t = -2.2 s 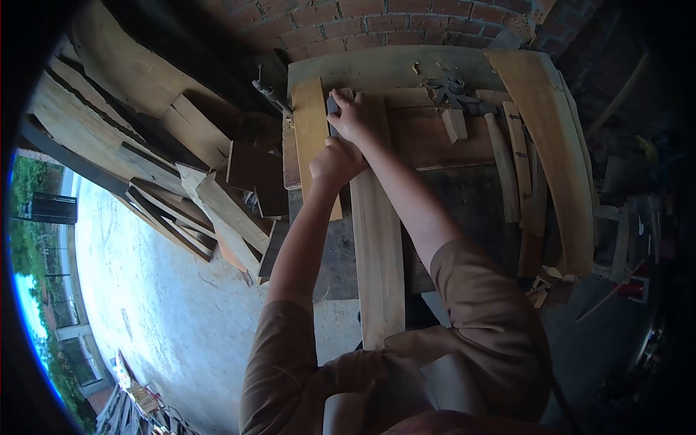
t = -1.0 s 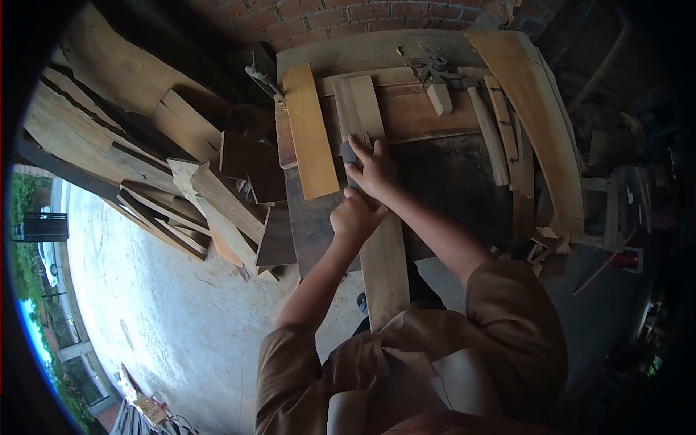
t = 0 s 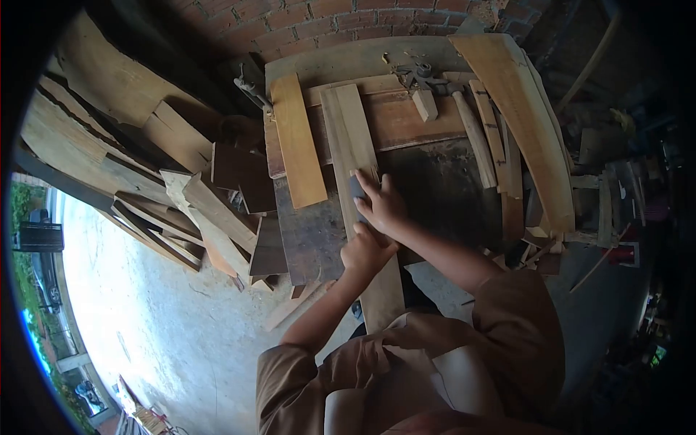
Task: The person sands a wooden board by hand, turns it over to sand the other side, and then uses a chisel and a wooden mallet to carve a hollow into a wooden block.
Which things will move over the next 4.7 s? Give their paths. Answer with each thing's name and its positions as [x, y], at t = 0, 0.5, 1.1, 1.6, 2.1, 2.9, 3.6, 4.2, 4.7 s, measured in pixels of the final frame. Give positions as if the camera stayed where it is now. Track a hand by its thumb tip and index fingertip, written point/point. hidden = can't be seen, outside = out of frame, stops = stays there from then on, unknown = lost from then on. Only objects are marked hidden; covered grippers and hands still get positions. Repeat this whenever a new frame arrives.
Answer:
long pale wooden board: [364, 207] [364, 207] [364, 207] [364, 207] [364, 207] [364, 207] [343, 128] [337, 137] [345, 159]
wooden hand plane with grey blade: [372, 207] [366, 153] [386, 256] [352, 134] [375, 249] [348, 165] [344, 197] [342, 191] [420, 243]
left hand: [397, 243]/[363, 237] [394, 186]/[358, 179] [406, 301]/[371, 290] [378, 164]/[343, 154] [395, 291]/[363, 279] [376, 198]/[340, 196] [372, 229]/[337, 224] [377, 264]/[349, 249] [338, 305]/[322, 290]
right hand: [359, 203]/[359, 172] [354, 144]/[356, 119] [377, 261]/[382, 234] [343, 119]/[348, 98] [366, 250]/[368, 220] [337, 161]/[338, 133] [333, 188]/[329, 157] [333, 204]/[335, 166] [415, 263]/[431, 236]

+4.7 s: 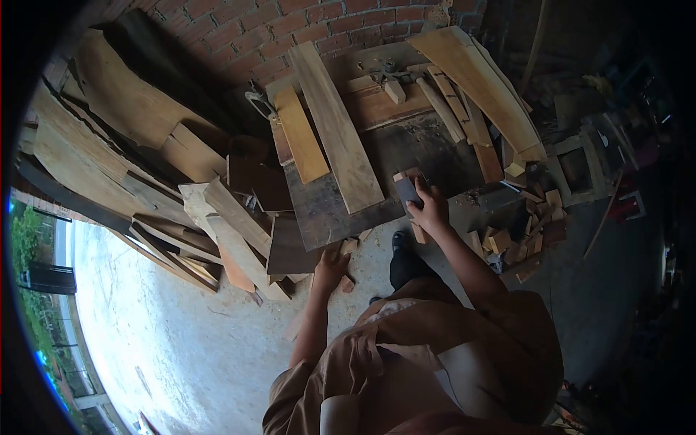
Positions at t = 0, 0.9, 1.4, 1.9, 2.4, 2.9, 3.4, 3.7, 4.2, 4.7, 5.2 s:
long pale wooden board: [337, 128] [337, 109] [352, 84] [343, 43] [334, 42] [348, 59] [361, 76] [368, 58] [358, 49] [337, 61] [309, 69]
wooden hand plane with grey blade: [414, 201] [435, 166] [438, 159] stops
left hand: [349, 258]/[334, 252] [347, 180]/[335, 188] [344, 135]/[353, 140] [336, 100]/[349, 102] [325, 100]/[339, 101] [362, 135]/[373, 136] [324, 93]/[328, 105] [332, 70]/[339, 81] [332, 67]/[326, 74] [366, 115]/[342, 109] [383, 149]/[351, 142]
right hand: [408, 205]/[416, 177] [418, 163]/[418, 137] [407, 133]/[391, 150] [409, 63]/[379, 79] [404, 66]/[373, 82] [378, 87]/[360, 93] [404, 117]/[388, 117] [415, 112]/[402, 105] [410, 114]/[395, 108] [417, 127]/[415, 130] [432, 158]/[435, 161]

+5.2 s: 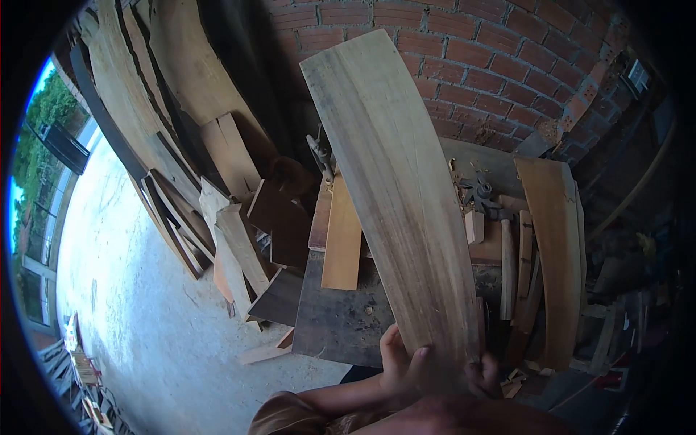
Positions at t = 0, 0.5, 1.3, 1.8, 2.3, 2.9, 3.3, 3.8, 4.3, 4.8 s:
long pale wooden board: [400, 201] [432, 227] [401, 275] [400, 263] [413, 263] [422, 272] [428, 274] [435, 272] [455, 248] [453, 238]
left hand: [424, 350]/[395, 322] [426, 273]/[405, 245] [405, 236]/[398, 217] [406, 236]/[399, 219] [392, 254]/[371, 248] [399, 266]/[411, 270] [403, 266]/[414, 269] [414, 260]/[430, 263] [422, 223]/[448, 235] [419, 214]/[434, 215]
right hand: [466, 364]/[467, 361] [451, 304]/[448, 297] [382, 331]/[406, 283] [394, 325]/[410, 280] [419, 315]/[426, 276] [439, 303]/[431, 284] [446, 297]/[436, 281] [448, 293]/[438, 281] [482, 245]/[462, 235] [483, 232]/[464, 226]

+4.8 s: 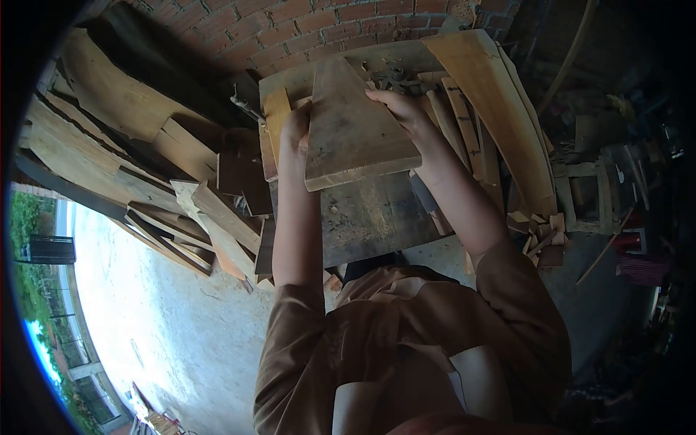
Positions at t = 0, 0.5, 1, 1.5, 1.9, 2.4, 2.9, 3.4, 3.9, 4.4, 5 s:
long pale wooden board: [346, 107] [351, 100] [360, 97] [348, 109] [349, 116] [358, 139] [355, 144] [347, 152] [347, 161] [342, 159] [347, 146]
left hand: [310, 101]/[326, 98] [311, 90]/[332, 87] [320, 84]/[339, 77] [313, 105]/[334, 100] [314, 110]/[337, 108] [339, 135]/[350, 140] [346, 169]/[347, 163] [336, 140]/[346, 136] [330, 130]/[351, 126] [317, 127]/[343, 120] [314, 109]/[338, 108]
right hand: [364, 90]/[350, 93] [373, 87]/[358, 91] [383, 87]/[366, 90] [366, 97]/[350, 101] [367, 102]/[349, 107] [374, 140]/[361, 145] [376, 172]/[371, 157] [341, 141]/[341, 129] [315, 129]/[331, 111] [327, 118]/[321, 122] [343, 118]/[324, 120]

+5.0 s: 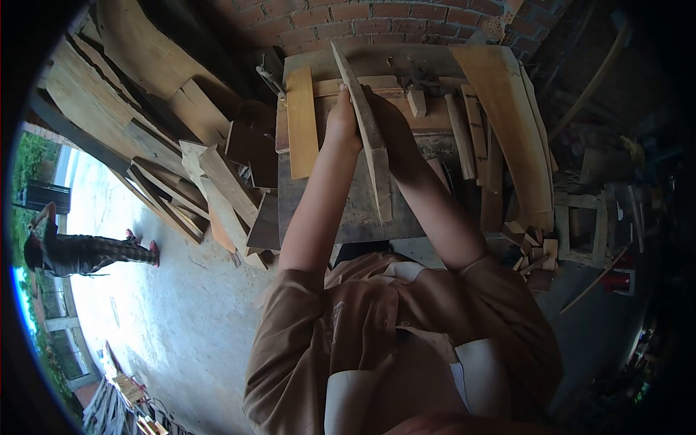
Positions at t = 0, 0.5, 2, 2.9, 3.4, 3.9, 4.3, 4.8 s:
long pale wooden board: [365, 122] [356, 142] [383, 142] [305, 139] [297, 145] [301, 143] [303, 139] [271, 123]
left hand: [340, 84]/[362, 89] [342, 127]/[363, 131] [362, 176]/[368, 185] [318, 176]/[310, 186] [308, 184]/[302, 191] [308, 183]/[300, 196] [308, 183]/[295, 191] [272, 191]/[261, 198]
right hand: [369, 92]/[350, 93] [363, 135]/[353, 135] [391, 180]/[387, 183] [352, 182]/[362, 169] [424, 199]/[435, 188] [411, 190]/[422, 178] [423, 190]/[433, 176] [442, 180]/[451, 168]

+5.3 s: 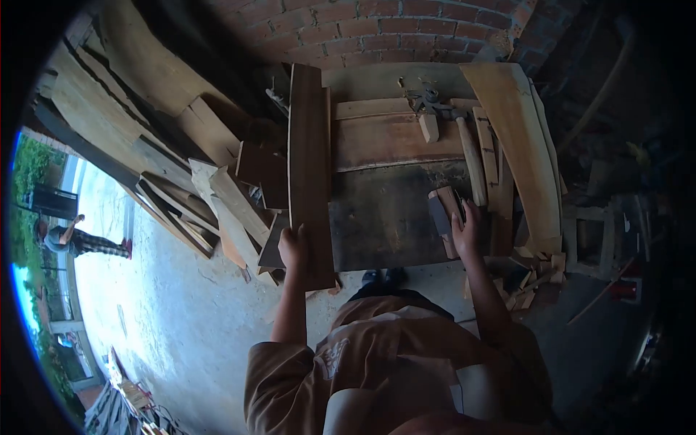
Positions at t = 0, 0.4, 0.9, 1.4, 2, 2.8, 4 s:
long pale wooden board: [310, 174] [317, 174] [439, 199] [439, 199] hidden hidden hidden
left hand: [303, 225]/[295, 233] [309, 229]/[293, 228] [461, 234]/[444, 207] [584, 281]/[583, 275] [606, 346]/[608, 338] [643, 305]/[644, 298] [654, 244]/[653, 233]
right hand: [455, 215]/[465, 199] [484, 266]/[498, 255] [530, 302]/[541, 292] [576, 342]/[584, 341] [597, 388]/[600, 390] [643, 347]/[644, 349] [670, 253]/[671, 251]

